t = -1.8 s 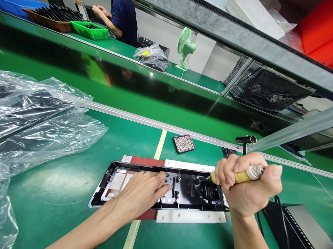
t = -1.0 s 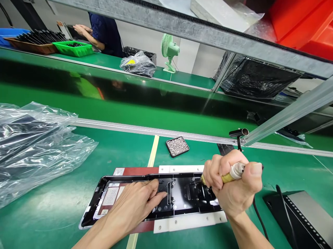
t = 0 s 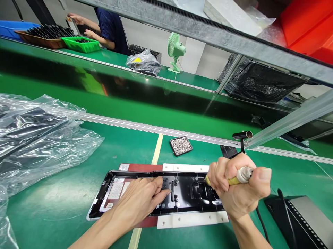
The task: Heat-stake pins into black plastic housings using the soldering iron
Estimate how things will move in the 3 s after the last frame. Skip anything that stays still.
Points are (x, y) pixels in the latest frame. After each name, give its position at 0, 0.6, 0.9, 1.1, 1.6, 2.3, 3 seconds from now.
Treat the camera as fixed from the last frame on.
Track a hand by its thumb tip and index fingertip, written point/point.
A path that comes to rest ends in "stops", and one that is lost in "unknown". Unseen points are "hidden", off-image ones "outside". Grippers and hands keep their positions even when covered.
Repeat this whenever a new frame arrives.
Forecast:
soldering iron with yellow handle and black cord: (233, 179) (233, 179) (233, 178) (233, 178) (234, 178) (228, 203) (201, 203)

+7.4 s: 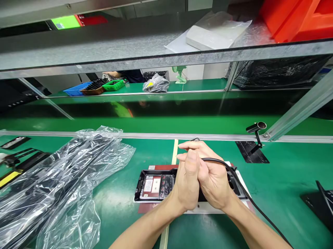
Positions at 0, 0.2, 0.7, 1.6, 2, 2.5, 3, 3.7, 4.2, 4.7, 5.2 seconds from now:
left hand: (193, 152)/(202, 170) (191, 152)/(202, 170) (192, 150)/(203, 170) (195, 152)/(210, 164) (194, 149)/(208, 165) (194, 152)/(206, 165) (196, 155)/(198, 171) unknown
right hand: (193, 160)/(177, 162) (191, 160)/(177, 164) (193, 159)/(179, 165) (192, 157)/(181, 166) (192, 156)/(181, 165) (192, 157)/(182, 167) (190, 160)/(183, 171) (191, 159)/(183, 171) (191, 159)/(183, 172) (191, 158)/(182, 171) (189, 161)/(181, 170)

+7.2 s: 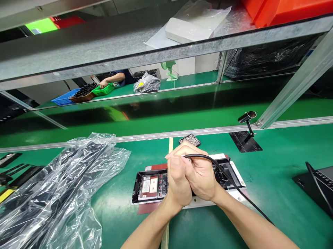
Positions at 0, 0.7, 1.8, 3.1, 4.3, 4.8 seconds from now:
left hand: (179, 153)/(197, 167) (180, 154)/(190, 169) (178, 153)/(191, 171) (178, 153)/(190, 170) (177, 153)/(187, 172) (179, 153)/(185, 173)

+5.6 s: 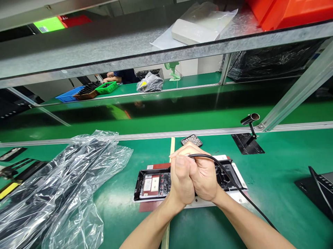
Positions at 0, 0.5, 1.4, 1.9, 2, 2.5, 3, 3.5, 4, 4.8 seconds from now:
left hand: (187, 154)/(188, 174) (186, 153)/(189, 174) (175, 154)/(189, 173) (176, 155)/(189, 174) (175, 154)/(190, 173) (177, 155)/(191, 173) (181, 154)/(189, 174) (181, 154)/(189, 174) (183, 152)/(193, 173) (188, 157)/(201, 174)
right hand: (178, 159)/(172, 165) (178, 159)/(172, 164) (181, 158)/(172, 164) (181, 158)/(173, 165) (181, 158)/(173, 165) (179, 159)/(173, 164) (178, 160)/(173, 165) (181, 157)/(173, 164) (184, 158)/(172, 163) (188, 158)/(176, 160)

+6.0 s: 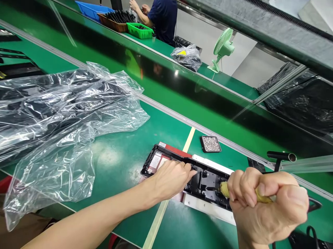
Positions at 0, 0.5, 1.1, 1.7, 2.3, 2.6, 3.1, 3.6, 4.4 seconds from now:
left hand: (194, 172)/(184, 175) (197, 177)/(184, 175) (198, 177)/(184, 175) (198, 177)/(183, 175) (197, 177)/(184, 176) (197, 177)/(184, 175) (197, 180)/(184, 174) stops
right hand: (275, 178)/(267, 197) (282, 187)/(268, 200) (286, 188)/(266, 200) (286, 188)/(266, 202) (288, 191)/(265, 203) (290, 191)/(266, 203) (288, 189)/(265, 202) (291, 191)/(264, 203) (291, 193)/(265, 205)

